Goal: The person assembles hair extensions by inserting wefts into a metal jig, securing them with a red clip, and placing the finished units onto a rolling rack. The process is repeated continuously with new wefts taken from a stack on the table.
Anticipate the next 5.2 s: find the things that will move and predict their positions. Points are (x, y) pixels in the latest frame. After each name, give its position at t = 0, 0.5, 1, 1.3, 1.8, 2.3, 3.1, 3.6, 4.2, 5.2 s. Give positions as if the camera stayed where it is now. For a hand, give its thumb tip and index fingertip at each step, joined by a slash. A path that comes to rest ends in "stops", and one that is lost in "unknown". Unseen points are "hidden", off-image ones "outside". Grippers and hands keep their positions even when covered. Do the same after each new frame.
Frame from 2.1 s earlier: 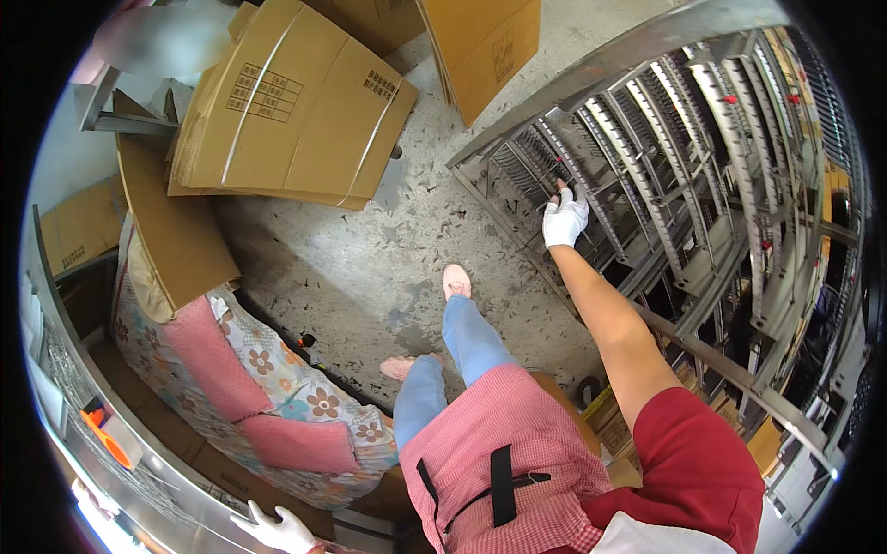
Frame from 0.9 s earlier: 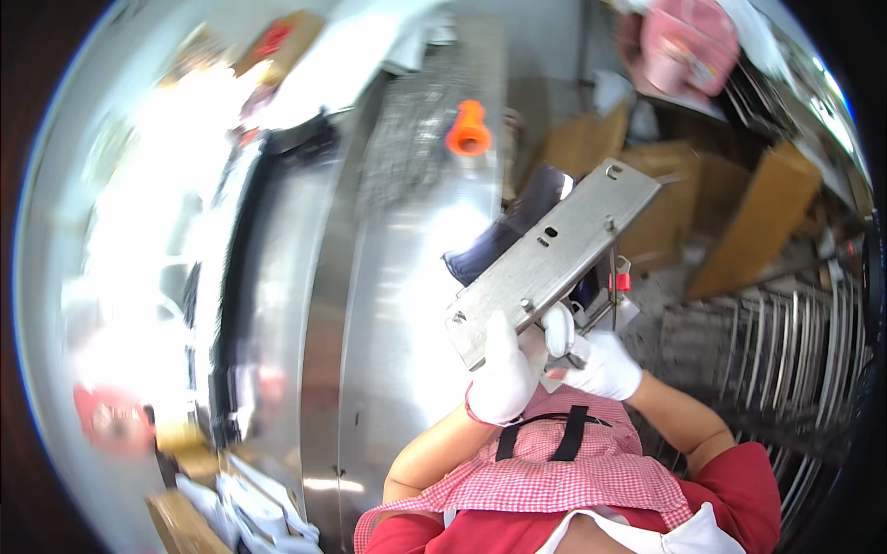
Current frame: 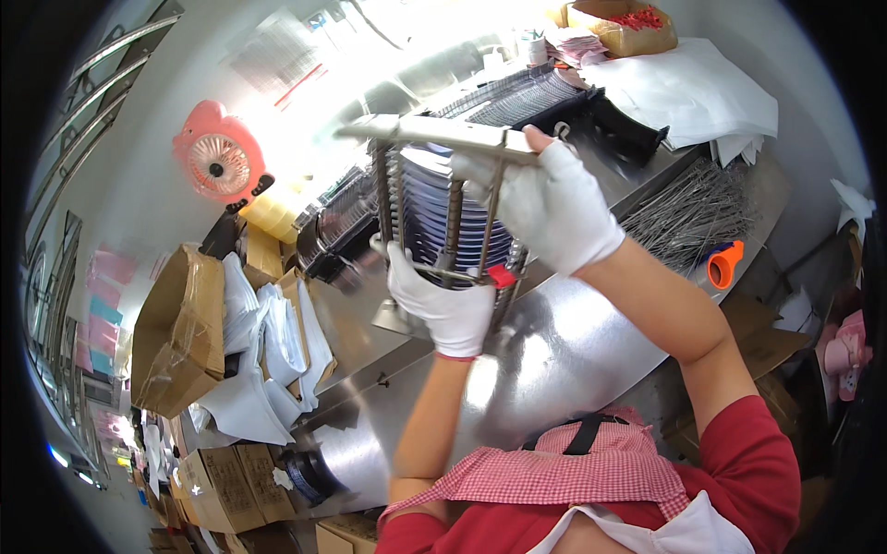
slotted metal jig: (446, 215) (458, 241) (470, 230) (459, 225) (459, 227) (470, 224) (502, 187) (545, 365) (563, 337) (585, 325)
bunch of dark curved lenses: (446, 215) (471, 240) (491, 239) (477, 236) (472, 237) (488, 242) (468, 243) (468, 243) (468, 243) (580, 157)
thin metal rod: hidden (568, 228) (554, 200) (639, 150) (585, 259) (473, 200) (497, 236) hidden hidden hidden
red clip: (500, 277) (456, 285) (461, 295) (452, 283) (456, 265) (460, 277) (434, 266) (541, 410) (600, 360) hidden
left hand: (480, 260)/(395, 240) (435, 270)/(413, 205) (443, 273)/(432, 203) (437, 262)/(424, 195) (436, 248)/(423, 186) (443, 255)/(442, 184) (411, 239)/(406, 160) (534, 394)/(517, 337) (568, 361)/(548, 315) (598, 198)/(588, 162)
right hand: (525, 132)/(458, 150) (577, 207)/(581, 217) (513, 156)/(516, 165) (647, 82)/(642, 87) (649, 301)/(613, 286) (526, 193)/(529, 194) (586, 209)/(582, 212) (649, 284)/(647, 281) (604, 349)/(612, 349) (605, 201)/(614, 164)

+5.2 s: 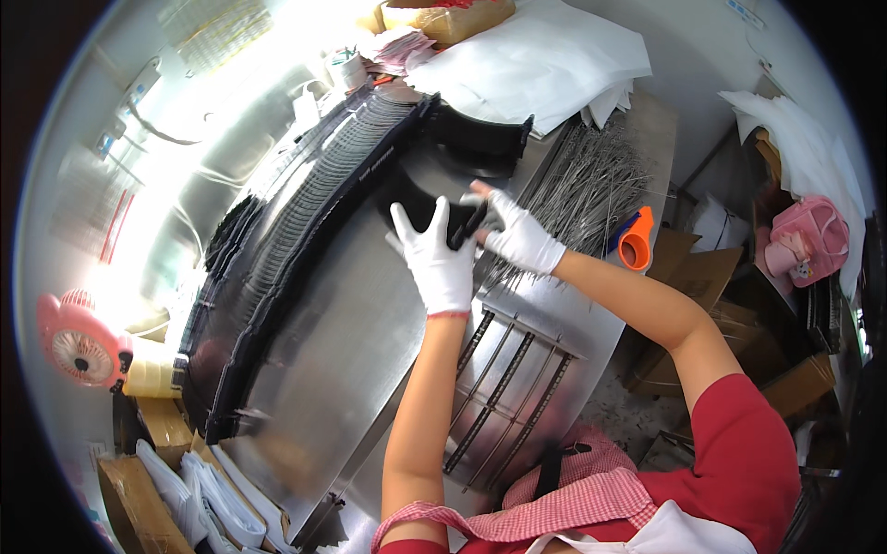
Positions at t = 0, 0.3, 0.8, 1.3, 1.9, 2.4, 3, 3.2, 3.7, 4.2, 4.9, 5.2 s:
slotted metal jig: (506, 391) (508, 407) (578, 417) (644, 437) (667, 445) hidden hidden hidden hidden hidden hidden hidden
slotted metal jig: hidden hidden hidden hidden hidden outside outside outside (686, 443) (269, 504) (324, 397) (305, 400)
bunch of dark curved lenses: (430, 201) (462, 157) hidden hidden hidden hidden hidden hidden hidden hidden hidden hidden
bunch of dark curved lenses: hidden hidden hidden hidden hidden hidden outside outside (669, 403) (292, 550) (342, 383) (329, 388)
thin metal rod: hidden hidden hidden hidden hidden hidden hidden hidden hidden hidden (423, 324) (474, 245)
red clip: hidden hidden hidden hidden hidden hidden hidden outside (728, 474) (349, 503) (352, 426) (338, 439)
left hand: (468, 238)/(442, 202) (489, 195)/(451, 157) (524, 287)/(514, 251) (532, 390)/(543, 358) (532, 374)/(543, 349) (582, 421)/(593, 402) (601, 434)/(610, 425) (616, 486)/(624, 483) (672, 527)/(679, 522) (293, 517)/(246, 511) (316, 412)/(258, 361) (300, 424)/(252, 374)
right hand: (477, 239)/(474, 188) (528, 372)/(495, 348) (566, 422)/(561, 413) (636, 446)/(641, 448) (648, 443)/(647, 443) outside unknown

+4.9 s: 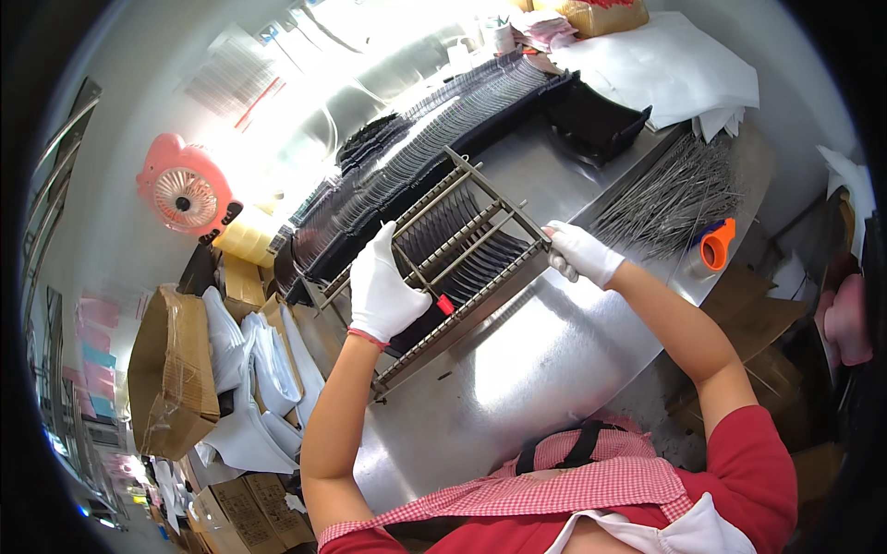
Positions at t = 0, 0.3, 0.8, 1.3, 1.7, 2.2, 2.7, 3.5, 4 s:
slotted metal jig: (432, 270) (418, 269) (425, 260) (427, 248) (425, 247) (421, 220) (461, 203) (461, 428) (472, 443)
bunch of dark curved lenses: (455, 260) (441, 261) (446, 248) (449, 243) (447, 260) (421, 281) (421, 281) (404, 304) (407, 287)
thin metal rod: (534, 241) (588, 200) (597, 181) (691, 202) hidden hidden hidden hidden hidden
thin metal rod: hidden hidden (501, 143) (684, 196) hidden hidden hidden hidden hidden
red clip: (445, 305) (429, 311) (431, 307) (429, 283) (428, 280) (437, 256) outside hidden hidden
left hand: (417, 284)/(387, 222) (398, 291)/(377, 229) (401, 285)/(384, 219) (402, 265)/(387, 198) (406, 263)/(389, 200) (406, 241)/(367, 172) (397, 249)/(348, 172) (450, 463)/(439, 423) (354, 294)/(366, 300)
right hand: (546, 231)/(552, 248) (636, 130)/(631, 136) (556, 90)/(550, 106) (721, 144)/(719, 158) (636, 142)/(630, 143) (433, 261)/(448, 246) (615, 6)/outside (516, 249)/(501, 224) (499, 273)/(481, 257)

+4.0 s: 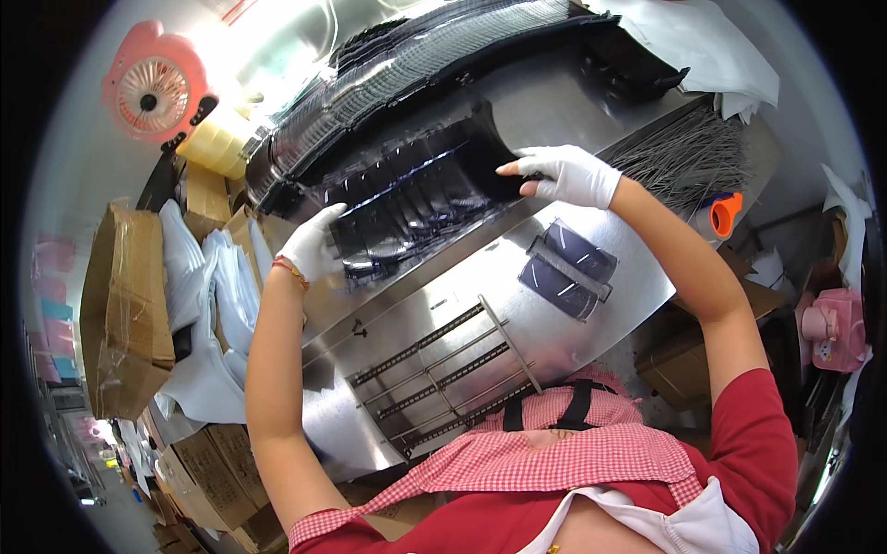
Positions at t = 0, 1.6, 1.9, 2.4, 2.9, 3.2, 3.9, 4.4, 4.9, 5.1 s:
slotted metal jig: (443, 381) (443, 381) (443, 381) (443, 381) (443, 381) (443, 381) (454, 363) (561, 317) (710, 533) outside
bunch of dark curved lenses: (416, 191) (631, 71) (616, 88) (604, 82) (604, 82) (604, 82) (604, 82) hidden hidden hidden
dark curved lens: (581, 249) (581, 249) (588, 246) (606, 238) (660, 259) (621, 214) hidden hidden hidden hidden
dark curved lens: (559, 287) (559, 287) (559, 287) (559, 287) (594, 288) (663, 228) hidden hidden hidden hidden
left hand: (340, 203)/(351, 213) (625, 111)/(624, 69) (627, 125)/(576, 52) (585, 245)/(579, 242) (575, 280)/(575, 281) (592, 206)/(625, 205) (595, 93)/(558, 79) (593, 81)/(592, 57) (628, 85)/(602, 47) (671, 161)/(663, 124)
right hand: (522, 189)/(502, 169) (658, 155)/(658, 144) (605, 307)/(606, 263) (629, 262)/(622, 250) (664, 301)/(659, 292) (628, 297)/(622, 277) (476, 385)/(430, 361) (582, 352)/(581, 311) outside/(718, 521) outside

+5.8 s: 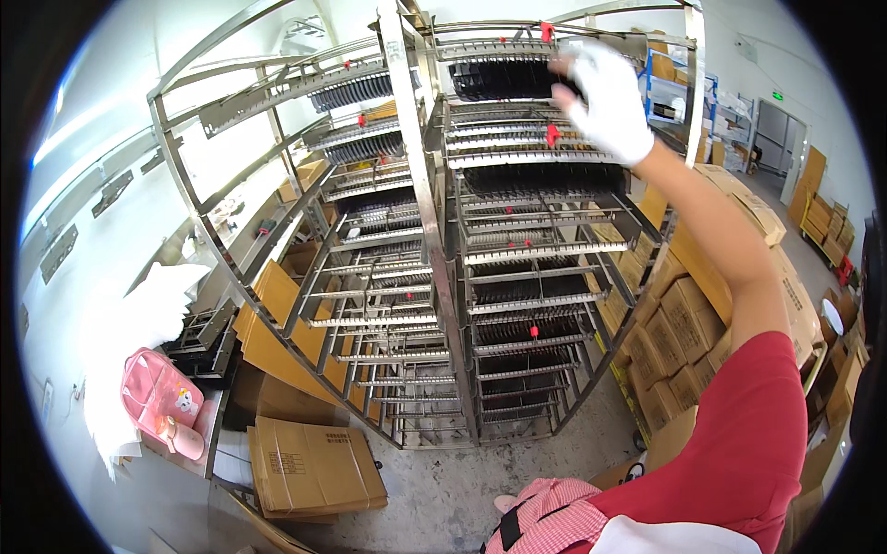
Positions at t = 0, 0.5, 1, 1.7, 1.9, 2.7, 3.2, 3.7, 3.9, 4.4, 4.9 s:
slotted metal jig: (534, 58) (542, 53) (613, 321) hidden hidden hidden hidden hidden hidden hidden hidden
bunch of dark curved lenses: (506, 80) (538, 73) (626, 339) hidden hidden hidden hidden hidden hidden hidden hidden
red clip: (546, 30) (628, 130) (700, 298) hidden hidden hidden hidden hidden hidden hidden hidden
right hand: (553, 86)/(553, 57) (546, 20)/(539, 17) (700, 294)/(674, 256) unknown

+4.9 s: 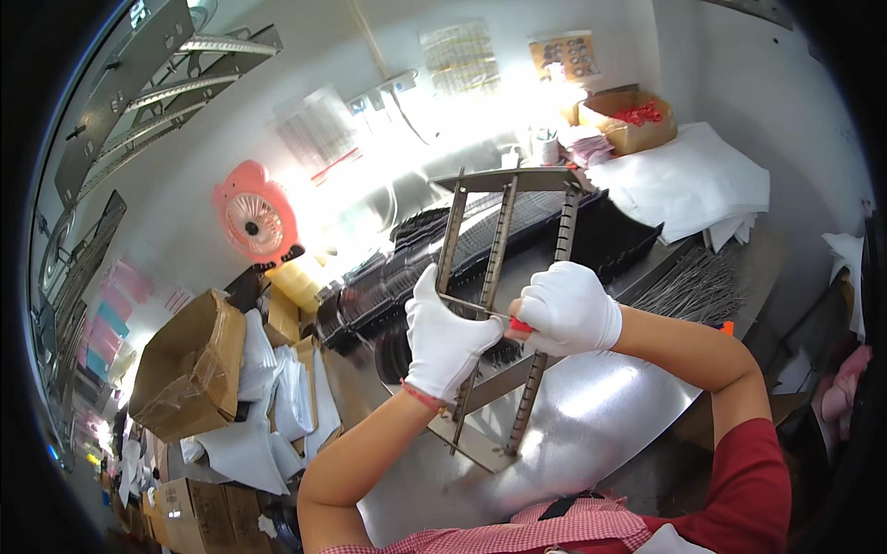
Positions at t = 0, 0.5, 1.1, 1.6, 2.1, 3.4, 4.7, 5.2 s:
slotted metal jig: (496, 305) (532, 382) (562, 495) (595, 540) hidden hidden hidden hidden
slotted metal jig: hidden hidden hidden hidden hidden hidden (355, 383) (419, 352)
bunch of dark curved lenses: (423, 353) (423, 353) (459, 342) (558, 263) hidden hidden hidden hidden
bunch of dark curved lenses: hidden hidden hidden hidden hidden hidden (339, 306) (434, 347)
left hand: (494, 317)/(432, 266) (519, 419)/(464, 332) (446, 406)/(424, 344) (563, 301)/(548, 272) (619, 340)/(586, 308) (622, 551)/(637, 545) (434, 380)/(349, 406) (409, 372)/(374, 315)
right hand: (510, 327)/(526, 320) (591, 334)/(557, 268) (601, 533)/(595, 479) outside/(631, 544) unknown

